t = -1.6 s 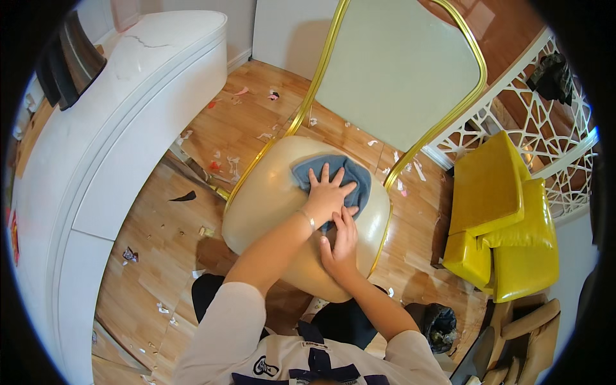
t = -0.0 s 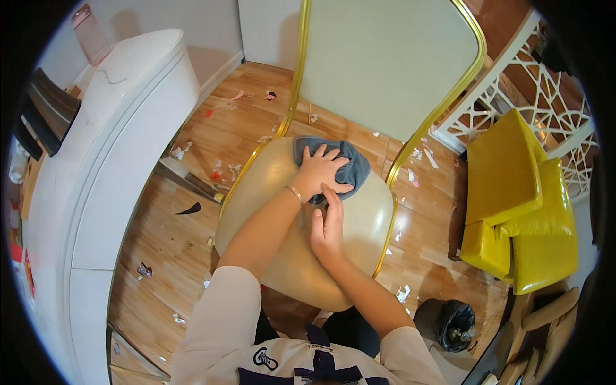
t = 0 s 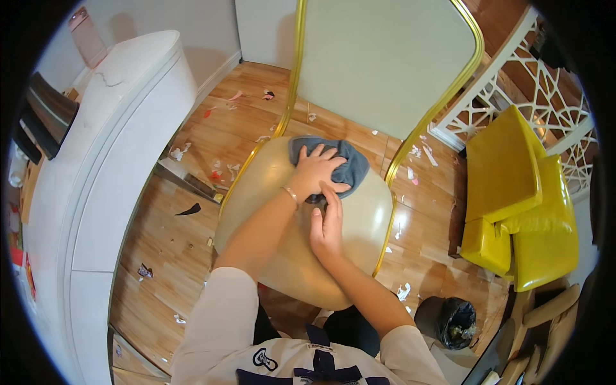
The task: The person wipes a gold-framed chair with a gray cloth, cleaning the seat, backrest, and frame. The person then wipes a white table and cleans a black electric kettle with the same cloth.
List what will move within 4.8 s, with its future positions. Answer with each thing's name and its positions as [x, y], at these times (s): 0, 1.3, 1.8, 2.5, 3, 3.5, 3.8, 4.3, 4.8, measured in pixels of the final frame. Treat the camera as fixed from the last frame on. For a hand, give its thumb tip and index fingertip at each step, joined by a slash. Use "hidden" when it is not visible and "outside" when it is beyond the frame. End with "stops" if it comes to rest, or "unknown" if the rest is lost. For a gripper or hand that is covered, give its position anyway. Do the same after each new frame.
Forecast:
gray cloth: [331, 166] [282, 156] [243, 216] [273, 154] [252, 185] [240, 238] [313, 276] [295, 219] [360, 259]
left hand: [344, 189]/[340, 158] [297, 150]/[280, 136] [251, 225]/[231, 205] [281, 151]/[269, 139] [252, 181]/[250, 179] [250, 249]/[228, 232] [345, 299]/[338, 276] [328, 222]/[299, 195] [353, 270]/[353, 261]
right hand: [315, 211]/[324, 188] [315, 198]/[321, 184] [275, 228]/[277, 206] [270, 233]/[267, 214] [273, 229]/[274, 215] [271, 216]/[270, 201] [322, 229]/[321, 213] [356, 246]/[364, 225] [353, 270]/[360, 246]

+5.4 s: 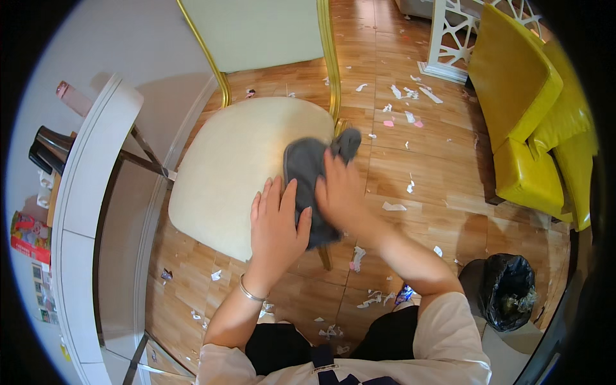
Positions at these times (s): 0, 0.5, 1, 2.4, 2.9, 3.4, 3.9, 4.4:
gray cloth: [316, 185] [329, 165] [316, 148] [245, 213] [211, 208] [218, 212] [238, 216] [242, 218]
left hand: [306, 210]/[293, 182] [313, 210]/[299, 182] [316, 224]/[306, 189] [254, 240]/[237, 213] [209, 213]/[188, 206] [205, 205]/[184, 205] [253, 235]/[227, 208] [256, 230]/[233, 196]
right hand: [320, 181]/[330, 155] [327, 149]/[340, 127] [290, 147]/[294, 122] [270, 220]/[261, 187] [261, 230]/[250, 205] [262, 235]/[252, 207] [254, 232]/[250, 200] [281, 222]/[278, 199]

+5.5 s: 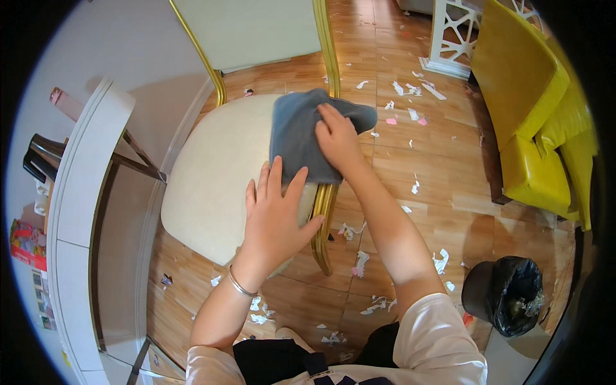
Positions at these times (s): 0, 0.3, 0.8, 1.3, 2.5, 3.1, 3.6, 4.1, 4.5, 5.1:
gray cloth: [312, 135] [322, 139] [303, 163] [316, 143] [354, 173] [341, 166] [346, 165] [347, 159] [341, 176] [322, 194]
gold-framed cream chair: [244, 167] [244, 167] [236, 180] [226, 184] [234, 182] stops
left hand: [314, 214]/[301, 170] [326, 227]/[319, 180] [288, 245]/[283, 198] [316, 210]/[299, 177] [334, 200]/[321, 171] [338, 203]/[320, 171] [340, 202]/[324, 170] [341, 202]/[321, 168] [346, 225]/[332, 194] [304, 244]/[296, 215]
right hand: [321, 124]/[320, 111] [336, 133]/[338, 122] [321, 162]/[322, 152] [333, 133]/[329, 132] [348, 156]/[347, 155] [341, 146]/[336, 145] [346, 151]/[342, 147] [335, 141]/[329, 139] [319, 180]/[318, 174] [302, 208]/[303, 200]

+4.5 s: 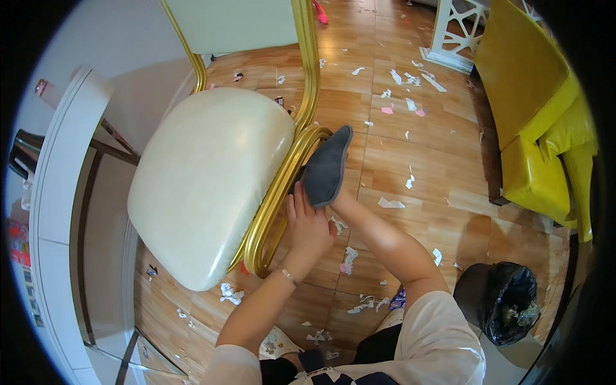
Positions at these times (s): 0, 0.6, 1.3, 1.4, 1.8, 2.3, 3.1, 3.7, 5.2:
gray cloth: [327, 167] [306, 186] [348, 154] [344, 148] [324, 130] [310, 157] [289, 193] [279, 206] [284, 269]
left hand: [331, 221]/[316, 187] [281, 246]/[272, 214] [262, 232]/[244, 195] [263, 230]/[245, 196] [264, 231]/[244, 197] [264, 235]/[244, 202] [253, 233]/[240, 200] [228, 251]/[221, 228] [267, 293]/[259, 275]
right hand: [303, 171]/[302, 165] [283, 202]/[285, 192] [332, 139]/[332, 136] [328, 136]/[330, 133] [327, 121]/[316, 118] [324, 136]/[299, 134] [267, 224]/[264, 206] [253, 228]/[250, 213] [260, 274]/[261, 259]

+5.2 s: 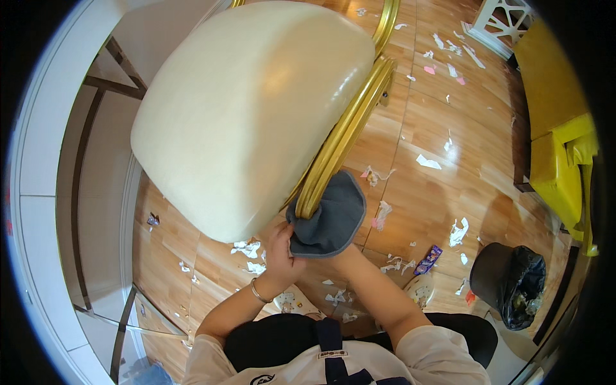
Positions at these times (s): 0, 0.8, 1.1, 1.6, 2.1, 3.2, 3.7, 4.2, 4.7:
gray cloth: [327, 218] [333, 209] [369, 141] [349, 178] [365, 134] [348, 213] [346, 213] [335, 219] [349, 212]
left hand: [302, 246]/[295, 224] [302, 235]/[289, 211] [300, 234]/[289, 210] [301, 228]/[289, 211] [305, 226]/[293, 213] [331, 252]/[306, 222] [318, 228]/[312, 213] [312, 227]/[312, 218] [322, 222]/[329, 201]
right hand: [297, 222]/[300, 203] [323, 166]/[316, 155] [352, 135]/[354, 117] [335, 149]/[337, 147] [341, 112]/[347, 112] [300, 226]/[299, 211] [331, 221]/[365, 201] [323, 226]/[331, 211] [333, 215]/[347, 193]

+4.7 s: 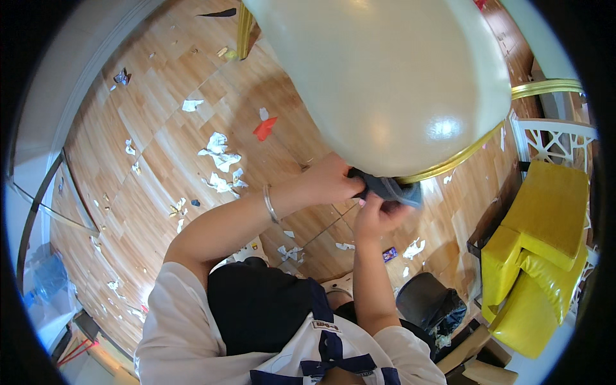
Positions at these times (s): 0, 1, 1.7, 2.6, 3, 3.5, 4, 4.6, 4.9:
gray cloth: [387, 189] [327, 176] [424, 196] [448, 153] [395, 176] [428, 121] [452, 77] [411, 106] [429, 174]
gold-framed cream chair: [389, 65] [389, 65] [389, 65] [389, 65] [389, 65] [389, 65] [372, 29] [364, 28] [371, 37]
left hand: [356, 182]/[373, 166] [314, 180]/[319, 173] [367, 195]/[372, 180] [369, 202]/[373, 157] [365, 201]/[374, 179] [391, 174]/[407, 126] [451, 161]/[480, 99] [350, 156]/[376, 82] [475, 195]/[507, 135]
right hand: [368, 181]/[395, 171] [319, 180]/[323, 173] [421, 169]/[430, 171] [486, 130]/[494, 123] [396, 177]/[412, 168] [402, 129]/[403, 81] [486, 49]/[484, 47] [468, 97]/[458, 105] [471, 169]/[468, 166]

